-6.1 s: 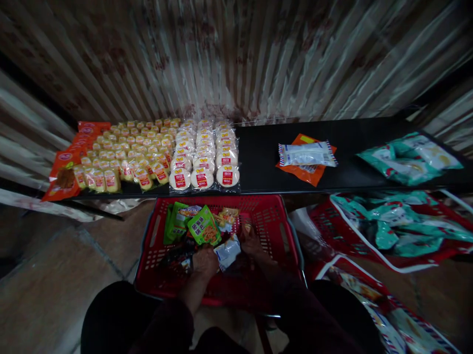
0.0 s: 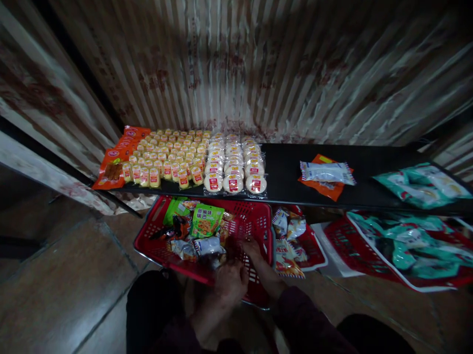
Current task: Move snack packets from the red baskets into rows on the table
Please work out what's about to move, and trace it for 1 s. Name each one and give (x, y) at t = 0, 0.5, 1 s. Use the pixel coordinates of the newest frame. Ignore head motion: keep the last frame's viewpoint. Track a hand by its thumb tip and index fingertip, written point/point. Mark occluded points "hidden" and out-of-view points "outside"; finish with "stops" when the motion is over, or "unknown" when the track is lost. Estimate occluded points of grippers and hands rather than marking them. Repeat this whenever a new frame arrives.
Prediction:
left hand: (241, 267)/(243, 268) (244, 300)/(239, 289) (236, 290)/(227, 283)

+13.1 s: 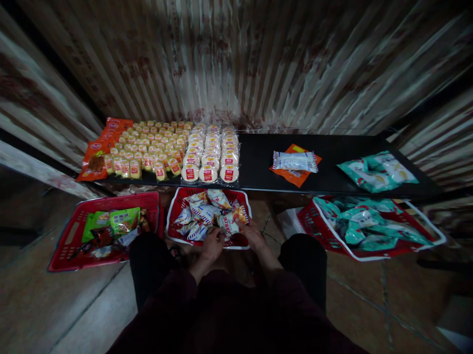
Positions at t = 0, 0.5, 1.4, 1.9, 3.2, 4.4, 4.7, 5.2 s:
white and orange striped-edge snack packet: (234, 220) (237, 217) (231, 223) (229, 223) (230, 228) (253, 231) (252, 227) (253, 227)
right hand: (234, 219)/(235, 215) (243, 212)/(244, 213) (239, 224)/(238, 219) (233, 222)/(234, 222) (230, 229)/(232, 227) (257, 231)/(257, 231) (258, 233)/(258, 230) (259, 228)/(256, 224)

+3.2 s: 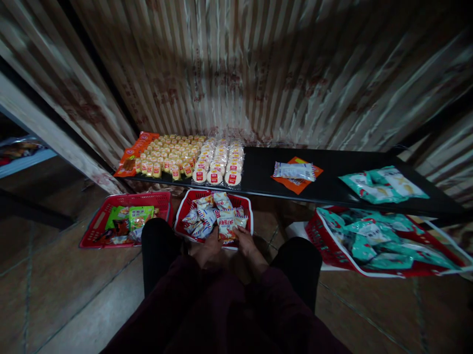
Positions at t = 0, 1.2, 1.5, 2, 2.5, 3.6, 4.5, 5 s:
white and orange striped-edge snack packet: (231, 227) (253, 232) (252, 227) (252, 226) (251, 218) (238, 225) (250, 222) (247, 224)
left hand: (221, 241)/(222, 229) (249, 247)/(245, 236) (248, 233)/(243, 227) (246, 225)/(245, 223) (247, 225)/(243, 215) (234, 224)/(235, 220) (244, 223)/(239, 216) (243, 216)/(243, 220)
right hand: (231, 227)/(234, 227) (256, 232)/(257, 232) (256, 232)/(257, 230) (256, 226)/(255, 224) (256, 221)/(257, 215) (248, 230)/(249, 222) (251, 222)/(251, 220) (251, 224)/(250, 219)

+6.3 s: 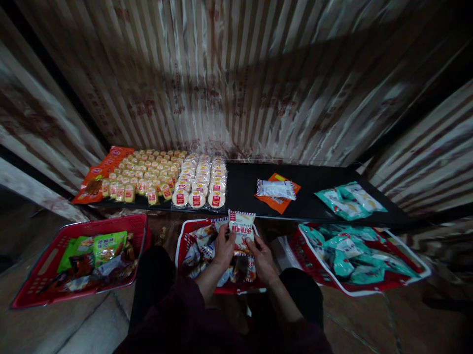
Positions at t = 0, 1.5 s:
white and orange striped-edge snack packet: (241, 232) (244, 190)
left hand: (234, 231)/(233, 225) (241, 201)/(238, 191)
right hand: (247, 238)/(245, 231) (248, 198)/(251, 194)

